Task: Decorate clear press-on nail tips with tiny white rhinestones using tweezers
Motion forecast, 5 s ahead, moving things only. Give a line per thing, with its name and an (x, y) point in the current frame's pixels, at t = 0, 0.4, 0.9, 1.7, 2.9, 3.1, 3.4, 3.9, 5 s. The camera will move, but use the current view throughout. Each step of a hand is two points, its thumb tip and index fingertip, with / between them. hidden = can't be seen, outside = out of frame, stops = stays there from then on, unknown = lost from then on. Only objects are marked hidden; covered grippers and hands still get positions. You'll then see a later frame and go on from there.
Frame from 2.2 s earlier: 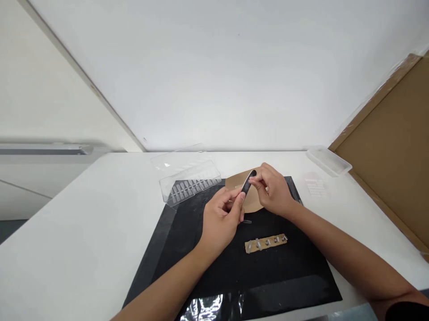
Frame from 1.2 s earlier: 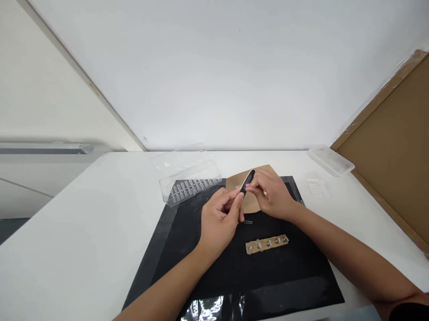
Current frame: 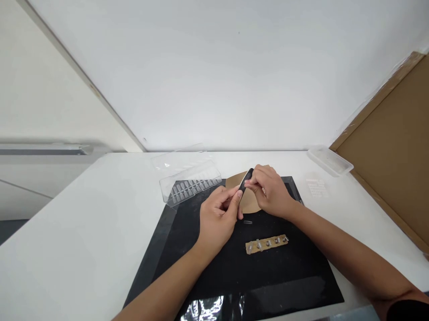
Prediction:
black nail file: (242, 187) (243, 187) (243, 187) (243, 187) (201, 222) (198, 228) (192, 231) (181, 237) (181, 237)
clear press-on nail tip: (245, 183) (246, 183) (247, 183) (249, 179) (265, 212) (266, 214) (262, 221) (263, 224) (262, 227)
left hand: (242, 193)/(246, 189) (243, 193)/(246, 189) (242, 194)/(246, 189) (241, 194)/(246, 190) (211, 227)/(219, 217) (196, 233)/(203, 232) (246, 226)/(245, 230) (265, 224)/(267, 226) (266, 227)/(262, 231)
right hand: (247, 183)/(256, 191) (249, 181)/(258, 190) (248, 182)/(257, 190) (248, 183)/(256, 191) (270, 212)/(275, 217) (270, 214)/(273, 219) (266, 224)/(272, 230) (269, 226)/(274, 238) (259, 237)/(262, 223)

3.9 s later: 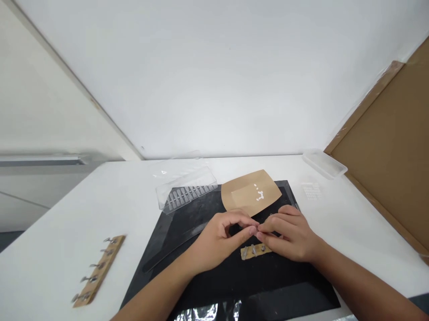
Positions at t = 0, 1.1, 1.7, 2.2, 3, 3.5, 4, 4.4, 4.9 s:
clear press-on nail tip: (257, 229) (256, 232) (264, 237) (264, 245) (263, 247) (263, 245) (262, 244) hidden hidden
left hand: (258, 228)/(261, 230) (259, 231)/(256, 236) (253, 224)/(251, 238) (256, 241)/(250, 253) (258, 255)/(253, 261) (259, 255)/(255, 260) (262, 256)/(266, 251) (268, 258)/(263, 257) (270, 251)/(263, 257)
right hand: (262, 230)/(267, 243) (253, 242)/(256, 227) (262, 249)/(268, 235) (265, 263)/(272, 246) (264, 263)/(271, 246) (263, 261)/(270, 245) (264, 259)/(271, 245) (266, 255)/(272, 245) (267, 250)/(274, 244)

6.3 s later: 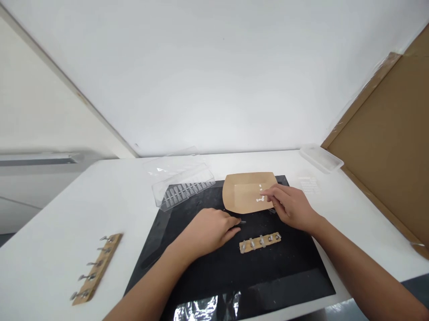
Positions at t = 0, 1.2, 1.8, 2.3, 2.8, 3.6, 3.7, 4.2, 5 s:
black nail file: (161, 252) (161, 252) (161, 252) (193, 227) (210, 218) (251, 196) (251, 197) (248, 198) (244, 198)
clear press-on nail tip: (243, 221) (255, 217) (258, 209) (272, 188) (277, 189) (270, 194) (265, 196) (255, 189) (252, 184)
left hand: (239, 226)/(239, 227) (260, 220)/(255, 231) (243, 204)/(238, 221) (192, 233)/(187, 225) unknown
right hand: (272, 197)/(262, 195) (262, 221)/(250, 216) (264, 210)/(258, 212) (273, 189)/(272, 189) (281, 186)/(283, 187) (273, 188)/(275, 194) (268, 192)/(270, 198) (260, 189)/(261, 198) (254, 185)/(259, 194)

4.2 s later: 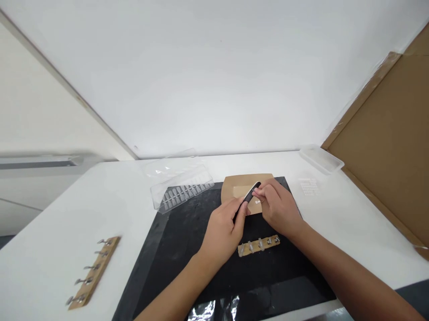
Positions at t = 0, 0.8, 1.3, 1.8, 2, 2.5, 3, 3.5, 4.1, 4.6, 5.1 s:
clear press-on nail tip: (253, 192) (250, 187) (250, 187) (248, 191) (248, 195) (245, 199) (252, 194) (267, 186) (255, 189) (248, 189) (247, 196)
left hand: (247, 203)/(249, 214) (244, 201)/(246, 215) (243, 202)/(245, 216) (243, 202)/(247, 216) (244, 203)/(246, 217) (242, 201)/(245, 215) (242, 203)/(247, 208) (244, 205)/(243, 192) (250, 213)/(251, 198) (246, 208)/(249, 200) (247, 209)/(250, 201)
right hand: (258, 192)/(259, 201) (252, 187)/(257, 197) (252, 188)/(257, 198) (251, 188)/(257, 198) (251, 188)/(257, 198) (249, 190)/(255, 199) (253, 192)/(259, 199) (267, 183)/(270, 191) (257, 187)/(260, 195) (252, 188)/(257, 198) (249, 190)/(256, 200)

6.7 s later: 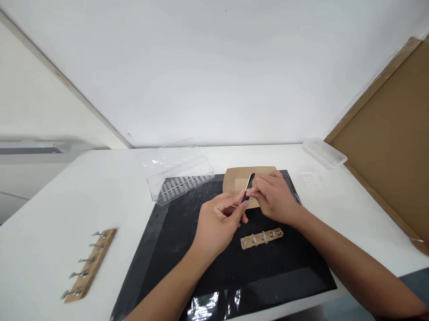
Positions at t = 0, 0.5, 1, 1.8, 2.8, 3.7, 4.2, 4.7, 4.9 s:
black nail file: (246, 193) (247, 196) (245, 196) (244, 195) (199, 217) hidden hidden hidden hidden
brown paper tray: (251, 186) (251, 186) (251, 186) (251, 186) (251, 186) (241, 179) (247, 183) (243, 203) (245, 203)
clear press-on nail tip: (247, 192) (249, 194) (247, 194) (246, 197) (268, 188) (259, 193) (260, 194) (256, 202) (254, 209)
left hand: (249, 203)/(253, 196) (249, 204)/(253, 198) (249, 204)/(252, 197) (247, 204)/(249, 197) (208, 222)/(200, 226) (219, 208)/(221, 202) (229, 204)/(234, 207) (208, 211)/(220, 220) (226, 211)/(239, 213)
right hand: (252, 186)/(259, 196) (253, 186)/(260, 195) (252, 187)/(258, 197) (250, 191)/(257, 200) (271, 186)/(277, 188) (262, 194)/(267, 197) (263, 195)/(267, 197) (260, 203)/(263, 207) (258, 209)/(263, 215)

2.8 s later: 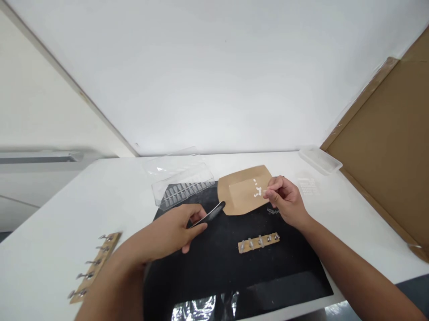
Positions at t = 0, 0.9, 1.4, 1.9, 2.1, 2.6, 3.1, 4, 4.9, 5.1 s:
black nail file: (200, 222) hidden hidden hidden hidden (180, 247) stops
brown paper tray: (245, 190) (239, 185) (245, 189) (241, 208) (243, 208) (243, 204) stops
clear press-on nail tip: (264, 193) (257, 198) (257, 199) (253, 207) (251, 214) (253, 219) (254, 223) (260, 230) (269, 237) (269, 237)
left hand: (208, 227)/(201, 230) (219, 213)/(220, 207) (228, 209)/(233, 213) (208, 216)/(219, 225) (225, 215)/(237, 217) (252, 218)/(252, 215) (254, 223)/(249, 213) (246, 218)/(251, 215) (242, 229)/(250, 236) (242, 230)/(250, 237)
right hand: (266, 191)/(272, 194) (259, 199)/(263, 202) (259, 200)/(264, 202) (257, 208)/(260, 212) (255, 213)/(260, 219) (260, 218)/(263, 229) (255, 223)/(263, 231) (260, 236)/(265, 223) (269, 252)/(274, 235) (269, 252)/(272, 234)

